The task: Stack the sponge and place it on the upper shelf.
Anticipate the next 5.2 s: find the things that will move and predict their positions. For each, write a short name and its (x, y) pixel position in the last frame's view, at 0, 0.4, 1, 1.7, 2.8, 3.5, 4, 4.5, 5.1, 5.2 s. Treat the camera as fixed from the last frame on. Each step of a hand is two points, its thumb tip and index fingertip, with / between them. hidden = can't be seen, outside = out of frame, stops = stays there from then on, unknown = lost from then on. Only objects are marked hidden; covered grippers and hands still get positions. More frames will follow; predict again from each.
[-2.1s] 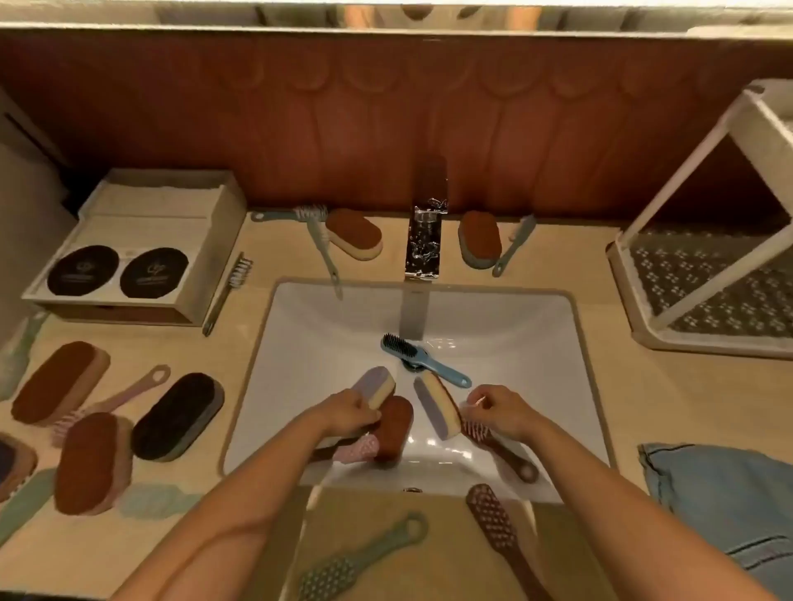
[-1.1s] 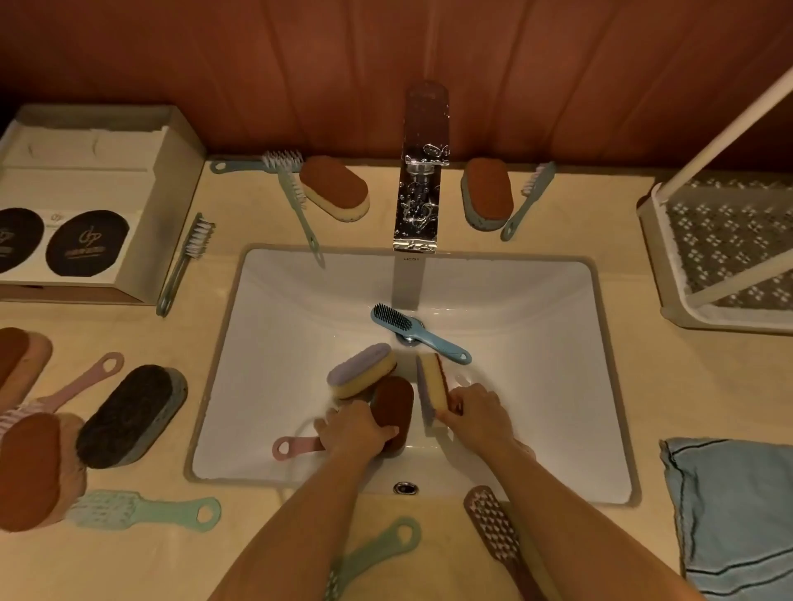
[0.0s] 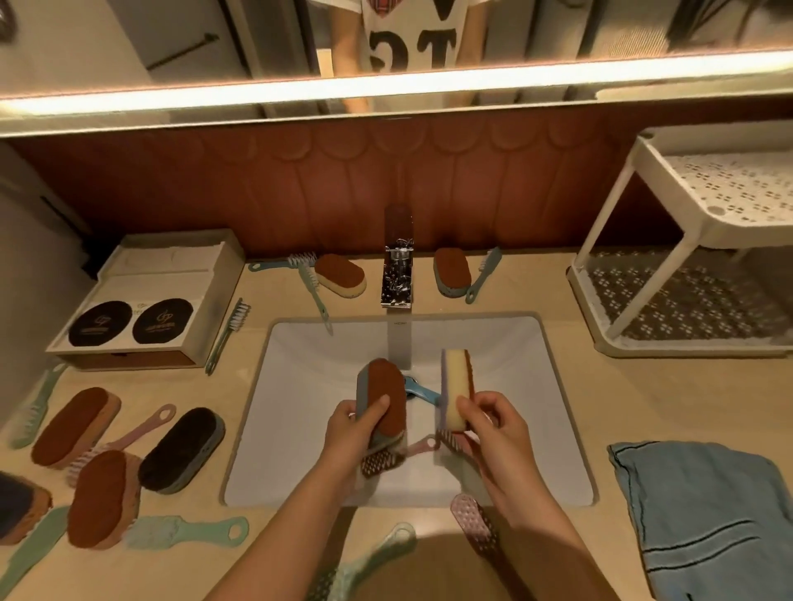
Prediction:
blue sponge with brown and black faces: (382, 401) (366, 376) (320, 364) (363, 315) (747, 93) (717, 115) (700, 124) stops
yellow sponge with brown and purple faces: (456, 389) (407, 365) (366, 356) (381, 366) (700, 164) (682, 167) (663, 170) (682, 160) (715, 152) (715, 152)
left hand: (388, 399)/(375, 407) (378, 366)/(378, 360) (339, 365)/(348, 337) (358, 357)/(386, 297) (749, 158)/(743, 61) (711, 152)/(693, 103) (680, 148)/(652, 120) (717, 127)/(692, 113) (487, 181)/(491, 182) (448, 203)/(454, 206)
right hand: (457, 402)/(461, 407) (397, 388)/(414, 339) (340, 384)/(357, 334) (388, 316)/(390, 277) outside/(789, 95) (784, 111)/(751, 127) (750, 131)/(746, 122) (770, 108)/(782, 120) (541, 202)/(538, 203) (516, 224)/(512, 225)

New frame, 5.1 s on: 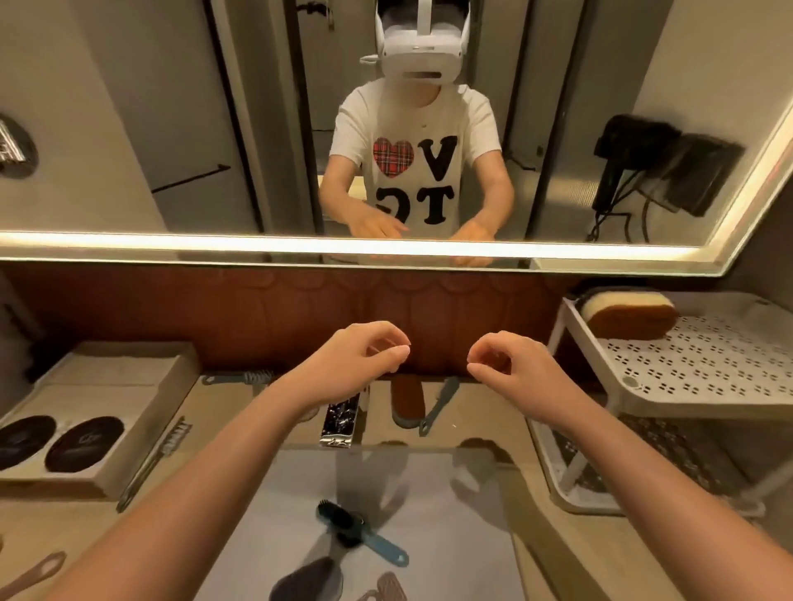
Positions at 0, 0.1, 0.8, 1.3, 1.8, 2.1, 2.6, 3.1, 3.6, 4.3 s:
yellow sponge with brown and purple faces: (290, 392) (290, 392) (290, 392) (298, 399) (298, 380) (287, 377) (280, 451) (250, 472) (208, 456) (201, 467)
blue sponge with brown and black faces: (408, 400) (408, 400) (399, 397) (403, 392) (400, 383) (403, 372) (312, 407) (297, 446) (261, 448) (211, 521)
left hand: (411, 343)/(418, 342) (376, 359)/(385, 359) (285, 413)/(279, 393) (294, 419)/(301, 373) (309, 394)/(294, 368) (298, 390)/(288, 363) (280, 463)/(294, 390) (287, 439)/(268, 387) (256, 450)/(275, 449) (198, 507)/(243, 448)
right hand: (466, 362)/(465, 361) (446, 378)/(444, 377) (391, 432)/(389, 392) (386, 410)/(388, 388) (387, 397)/(392, 376) (388, 378)/(399, 353) (320, 417)/(310, 374) (247, 487)/(280, 418) (222, 500)/(259, 424) (204, 443)/(218, 408)

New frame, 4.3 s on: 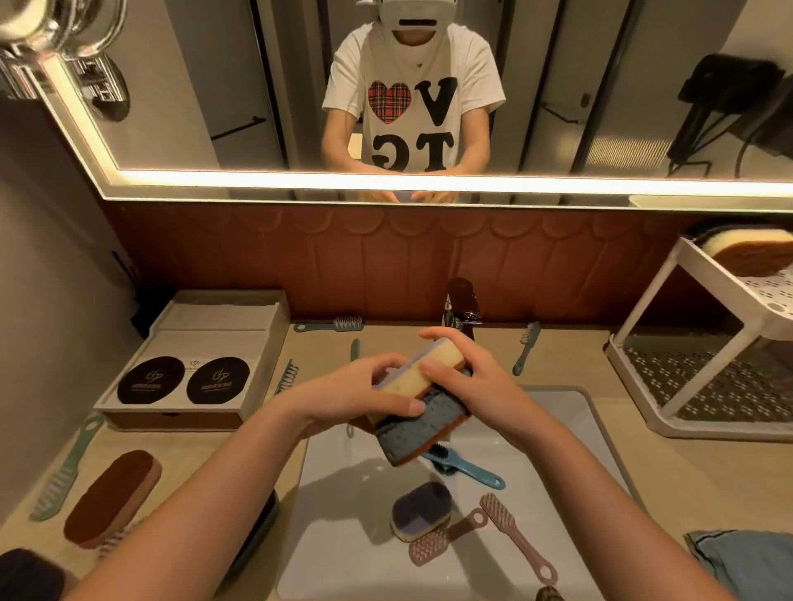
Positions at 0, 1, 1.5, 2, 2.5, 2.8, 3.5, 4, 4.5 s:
yellow sponge with brown and purple faces: (418, 378) (472, 367) (543, 356) (654, 267) (788, 211) outside (778, 255) (774, 252) hidden
blue sponge with brown and black faces: (421, 426) (473, 420) (547, 395) (656, 306) outside outside (786, 286) (785, 284) outside
left hand: (427, 409)/(428, 368) (467, 339)/(474, 373) (543, 331)/(536, 363) (639, 265)/(625, 274) (784, 203)/(737, 212) outside/(737, 249) (778, 252)/(732, 247) (772, 247)/(725, 248) (778, 269)/(752, 278)
right hand: (419, 357)/(415, 330) (483, 347)/(459, 373) (547, 336)/(524, 359) (690, 261)/(661, 259) outside/(792, 202) outside outside outside outside

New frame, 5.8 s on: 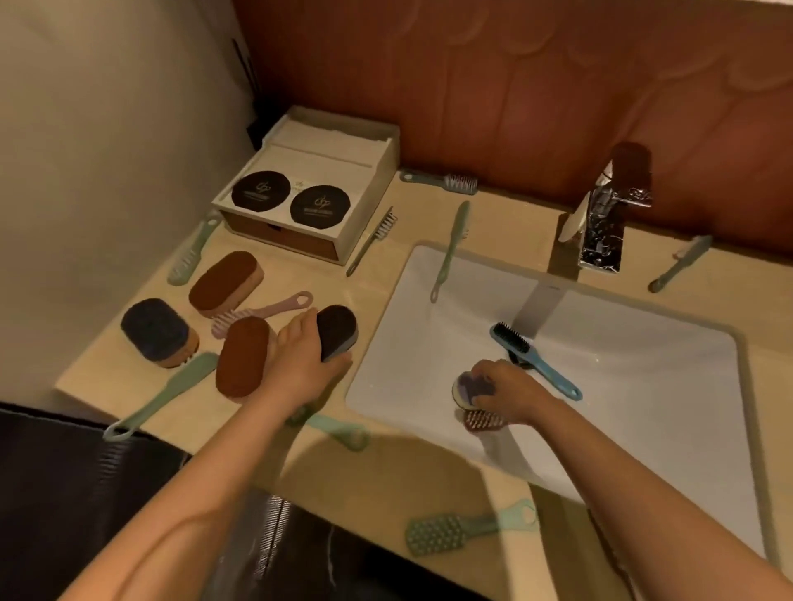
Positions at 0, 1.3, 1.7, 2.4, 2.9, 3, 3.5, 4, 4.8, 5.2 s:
yellow sponge with brown and purple faces: (472, 390) (482, 330) (501, 345) (517, 343) (506, 342) (502, 339) (470, 387) (501, 361) (684, 368) outside
blue sponge with brown and black faces: (332, 332) (335, 329) (342, 312) (473, 333) (465, 335) (460, 328) (484, 325) (512, 312) (779, 313) outside
left hand: (352, 349)/(313, 303) (345, 348)/(318, 310) (348, 323)/(328, 294) (482, 316)/(518, 324) (492, 324)/(516, 334) (494, 325)/(508, 327) (495, 362)/(497, 343) (509, 299)/(496, 289) (657, 287)/(665, 344) outside/(781, 318)
right hand: (472, 395)/(471, 376) (510, 327)/(494, 324) (505, 332)/(492, 328) (533, 323)/(500, 312) (527, 317)/(510, 305) (530, 314)/(516, 299) (467, 326)/(472, 289) (517, 313)/(519, 307) (655, 298)/(640, 332) outside/(792, 301)

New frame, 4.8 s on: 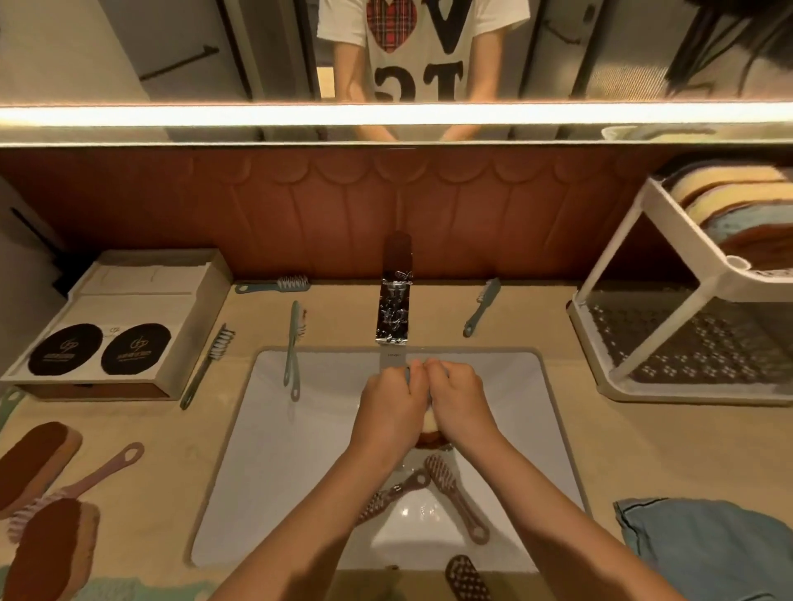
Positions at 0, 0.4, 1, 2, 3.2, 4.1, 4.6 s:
yellow sponge with brown and purple faces: (430, 429) (528, 397) (776, 230) outside outside outside hidden
blue sponge with brown and black faces: (433, 381) (521, 352) (776, 162) outside outside outside hidden
left hand: (416, 356)/(427, 405) (490, 319)/(488, 362) (732, 153)/(662, 169) outside/(783, 149) outside/(779, 157) (748, 249)/(716, 251) (455, 366)/(442, 346)
right hand: (426, 361)/(419, 396) (507, 318)/(491, 346) (789, 173)/(741, 146) outside outside (782, 208)/(756, 217) (449, 359)/(445, 370)

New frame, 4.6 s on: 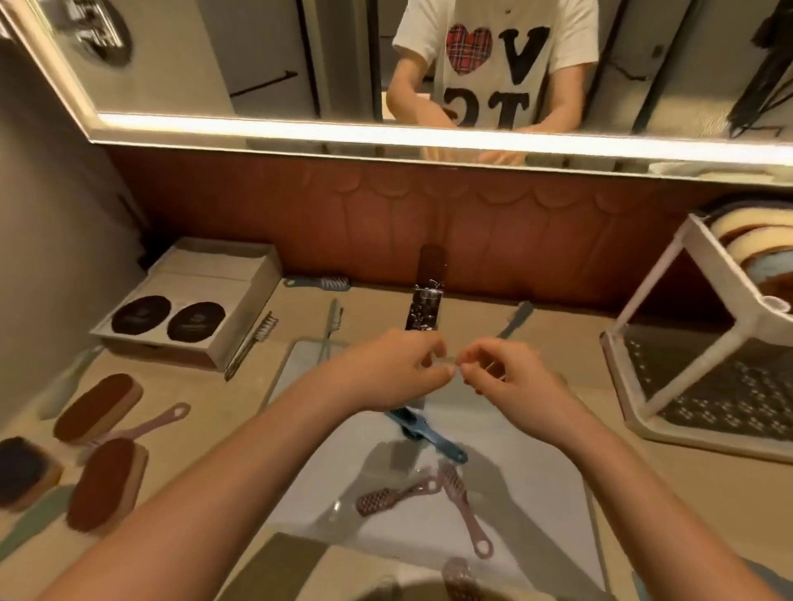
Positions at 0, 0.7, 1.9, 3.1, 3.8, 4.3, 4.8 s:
orange sponge with brown top: (107, 485) (59, 473) (101, 396) (197, 393) (234, 399) (200, 412) (189, 412)
orange sponge with brown top: (98, 409) (98, 409) (98, 409) (215, 382) (295, 409) (283, 406) (286, 400)
left hand: (459, 367)/(452, 350) (164, 482)/(132, 441) (166, 400)/(166, 359) (214, 373)/(217, 360) (289, 386)/(315, 385) (294, 413)/(297, 382) (289, 381)/(305, 376)
right hand: (456, 361)/(451, 370) (260, 492)/(254, 500) (217, 389)/(225, 374) (299, 383)/(294, 385) (303, 399)/(325, 385) (321, 373)/(336, 370) (298, 390)/(326, 358)

